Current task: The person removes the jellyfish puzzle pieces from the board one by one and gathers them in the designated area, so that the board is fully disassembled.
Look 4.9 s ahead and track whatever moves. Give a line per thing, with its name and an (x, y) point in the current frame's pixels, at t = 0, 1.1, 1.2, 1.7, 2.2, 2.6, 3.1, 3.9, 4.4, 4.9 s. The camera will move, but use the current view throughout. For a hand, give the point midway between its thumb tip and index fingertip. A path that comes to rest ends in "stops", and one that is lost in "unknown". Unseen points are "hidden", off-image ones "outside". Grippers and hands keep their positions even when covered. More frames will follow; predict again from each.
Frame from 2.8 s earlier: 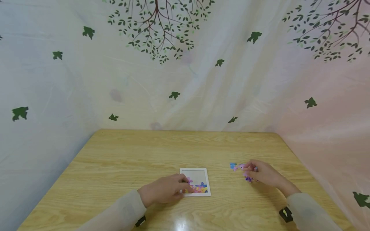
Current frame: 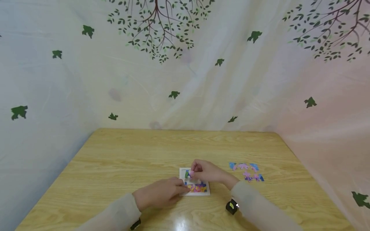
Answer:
green and pink puzzle piece: (189, 175) (236, 175) stops
blue, purple and yellow corner puzzle piece: (202, 187) (202, 187) (202, 187) (202, 187) (202, 187) (202, 187) (202, 187) (203, 186) (208, 183) (234, 184)
right hand: (192, 173) (236, 175) (236, 175) (234, 173) (219, 177) (203, 185) (203, 187) (203, 186) (207, 181) (233, 182)

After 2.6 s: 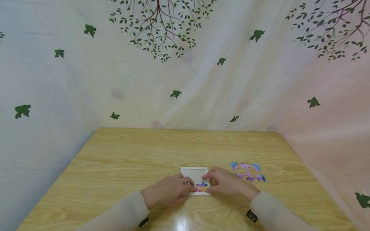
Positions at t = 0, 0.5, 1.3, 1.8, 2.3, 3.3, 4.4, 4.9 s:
blue, purple and yellow corner puzzle piece: (204, 187) (203, 187) (204, 186) (210, 183) (236, 184) (263, 188) stops
right hand: (205, 185) (205, 187) (204, 185) (209, 181) (234, 182) (264, 187) (250, 178) (224, 180)

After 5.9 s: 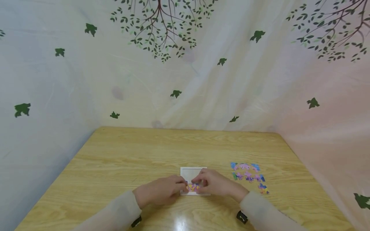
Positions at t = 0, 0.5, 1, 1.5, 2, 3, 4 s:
pink and orange puzzle piece: (195, 187) (194, 188) (194, 187) (195, 185) (215, 184) (252, 188) (252, 189)
right hand: (195, 187) (195, 188) (195, 187) (195, 187) (213, 183) (251, 188) (248, 187)

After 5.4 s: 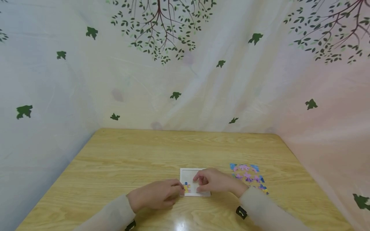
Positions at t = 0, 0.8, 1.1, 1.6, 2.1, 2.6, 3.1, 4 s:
yellow and blue corner puzzle piece: (186, 188) (185, 188) (186, 189) (189, 187) (203, 183) (230, 184) (241, 187) (240, 187)
right hand: (196, 186) (189, 188) (188, 187) (188, 184) (202, 182) (230, 183) (239, 186) (238, 186)

